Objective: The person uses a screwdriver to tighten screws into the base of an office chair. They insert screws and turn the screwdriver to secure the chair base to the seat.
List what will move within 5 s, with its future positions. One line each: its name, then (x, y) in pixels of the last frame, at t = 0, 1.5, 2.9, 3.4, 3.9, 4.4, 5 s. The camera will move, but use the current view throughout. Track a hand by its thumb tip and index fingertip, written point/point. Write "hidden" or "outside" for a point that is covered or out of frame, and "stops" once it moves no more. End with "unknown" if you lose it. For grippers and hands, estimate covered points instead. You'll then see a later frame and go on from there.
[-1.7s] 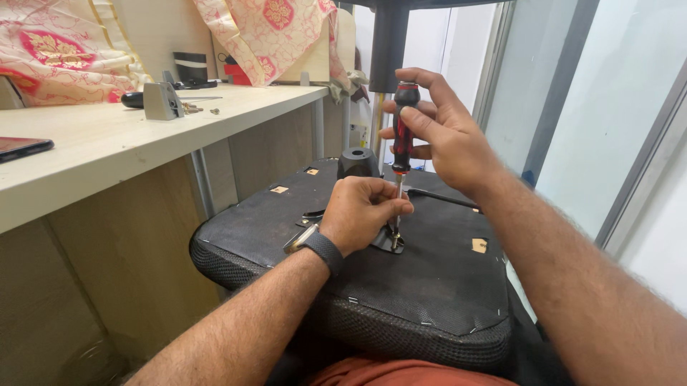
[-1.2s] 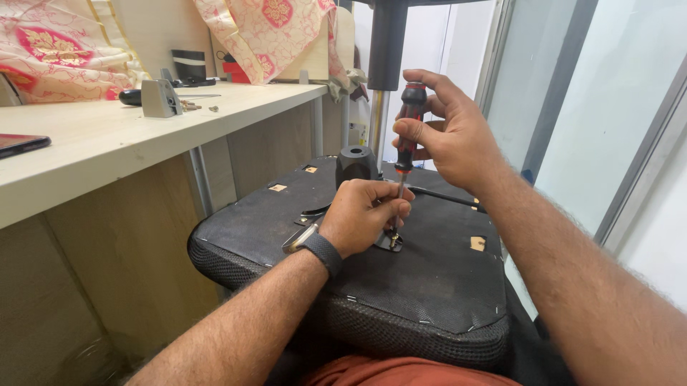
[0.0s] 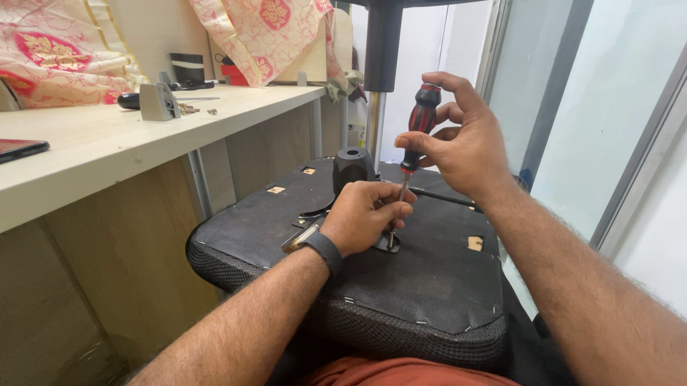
left hand: (408, 208)/(410, 200) (403, 213)/(411, 202) (406, 238)/(404, 219) (399, 236)/(400, 223) (407, 212)/(400, 206) (403, 210)/(410, 198) (404, 215)/(408, 204)
right hand: (398, 141)/(422, 77) (400, 129)/(410, 81) (397, 151)/(414, 78) (391, 152)/(411, 76) (381, 162)/(414, 72) (399, 136)/(413, 80) (407, 126)/(410, 74)

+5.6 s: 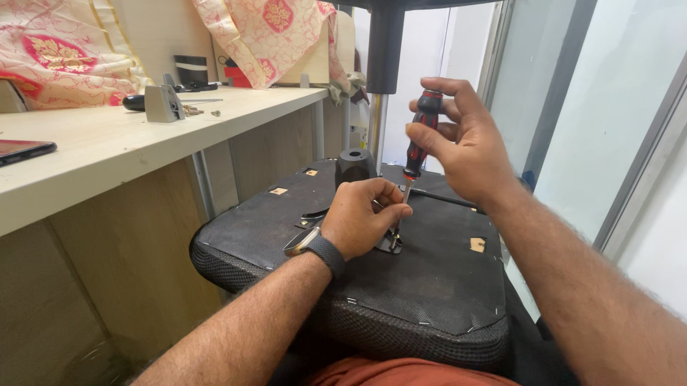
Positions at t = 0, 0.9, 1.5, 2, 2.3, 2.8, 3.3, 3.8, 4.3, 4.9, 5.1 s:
left hand: (408, 209)/(401, 206) (407, 211)/(404, 205) (409, 215)/(404, 201) (406, 211)/(411, 200) (410, 213)/(407, 202) (407, 208)/(412, 202) (409, 211)/(405, 206) (411, 189)/(389, 195) (453, 109)/(415, 91) (419, 106)/(427, 97) (418, 107)/(430, 94)
right hand: (412, 131)/(424, 82) (412, 137)/(417, 65) (390, 158)/(410, 85) (407, 131)/(413, 81) (396, 140)/(423, 87) (403, 144)/(411, 79) (416, 128)/(420, 81) (425, 159)/(409, 149) (419, 163)/(404, 156) (431, 157)/(398, 170) (422, 161)/(399, 169)

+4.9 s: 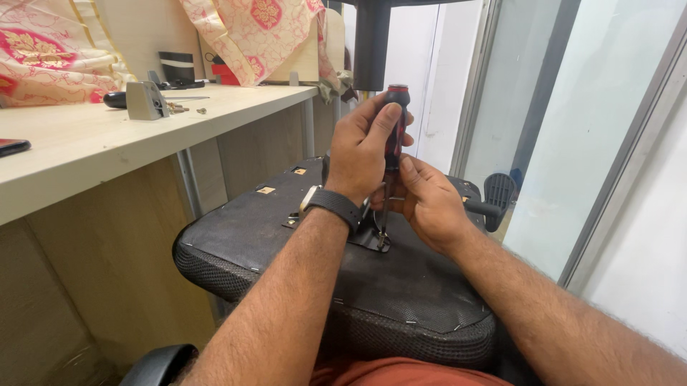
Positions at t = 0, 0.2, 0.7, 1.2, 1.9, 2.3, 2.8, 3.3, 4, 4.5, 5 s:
red and black screwdriver: (393, 150) (396, 150) (396, 131) (396, 149) (403, 154) (394, 152) (404, 152) (393, 152) (396, 151) (391, 149) (398, 152)
left hand: (396, 107)/(405, 97) (395, 108)/(407, 94) (426, 108)/(410, 83) (399, 101)/(418, 84) (414, 122)/(410, 75) (398, 117)/(402, 78) (398, 122)/(406, 100) (388, 119)/(401, 107) (392, 122)/(414, 124) (412, 128)/(389, 92) (393, 115)/(399, 79)
right hand: (409, 157)/(378, 170) (401, 161)/(379, 170) (391, 174)/(383, 157) (411, 161)/(385, 165) (395, 168)/(391, 158) (403, 163)/(380, 169) (400, 164)/(387, 158) (394, 170)/(385, 171) (408, 158)/(381, 167) (391, 169)/(384, 177) (410, 161)/(386, 167)

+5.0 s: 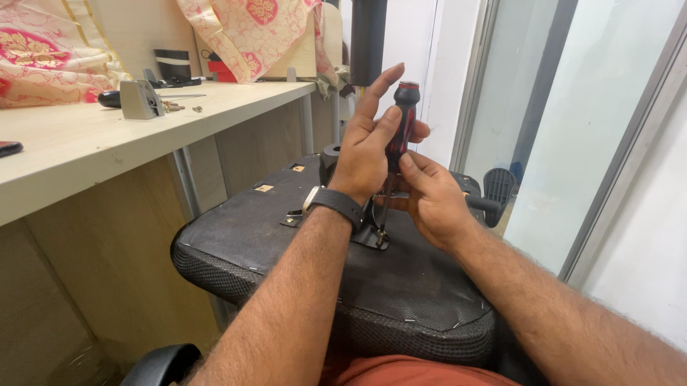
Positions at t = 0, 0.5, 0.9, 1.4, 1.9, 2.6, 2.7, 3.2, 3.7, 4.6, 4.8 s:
left hand: (392, 108)/(398, 71) (422, 112)/(411, 68) (391, 100)/(407, 72) (407, 111)/(404, 70) (407, 106)/(404, 73) (412, 116)/(399, 75) (405, 115)/(392, 72) (407, 109)/(400, 77) (388, 120)/(394, 98) (395, 201)/(398, 198) (397, 201)/(401, 197)
right hand: (410, 155)/(386, 162) (394, 167)/(397, 169) (405, 153)/(382, 160) (394, 162)/(397, 166) (395, 163)/(385, 166) (397, 162)/(381, 168) (394, 164)/(387, 170) (403, 156)/(380, 172) (431, 135)/(410, 127) (395, 110)/(399, 72) (387, 120)/(391, 75)

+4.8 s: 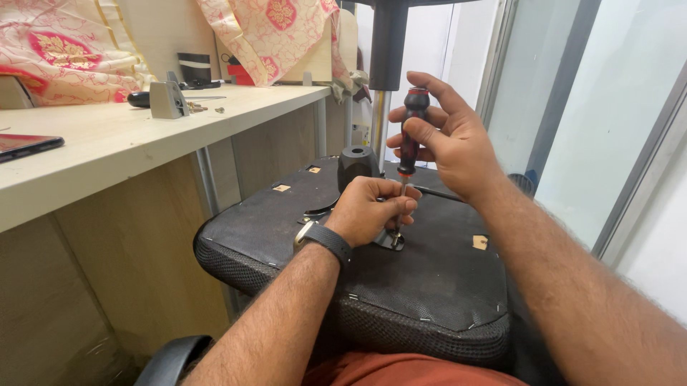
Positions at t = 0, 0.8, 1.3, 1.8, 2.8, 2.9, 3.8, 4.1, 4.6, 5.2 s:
left hand: (414, 202)/(417, 199) (408, 200)/(414, 199) (406, 194)/(413, 200) (408, 196)/(414, 204) (410, 195)/(417, 203) (411, 195)/(417, 203) (408, 191)/(417, 201) (407, 191)/(417, 200) (406, 190)/(417, 199) (404, 181)/(408, 172)
right hand: (409, 123)/(413, 80) (402, 132)/(418, 86) (406, 131)/(412, 80) (420, 117)/(420, 73) (399, 131)/(414, 76) (398, 128)/(414, 71) (409, 137)/(422, 68) (403, 137)/(419, 69) (406, 133)/(417, 75) (399, 134)/(409, 80)

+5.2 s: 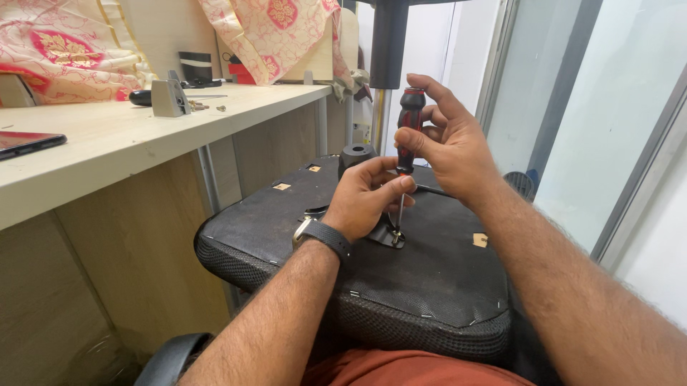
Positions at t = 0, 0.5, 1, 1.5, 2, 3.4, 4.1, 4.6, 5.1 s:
left hand: (406, 179)/(410, 170) (408, 173)/(403, 156) (408, 173)/(406, 160) (409, 174)/(405, 158) (407, 172)/(408, 161) (405, 167)/(410, 170) stops

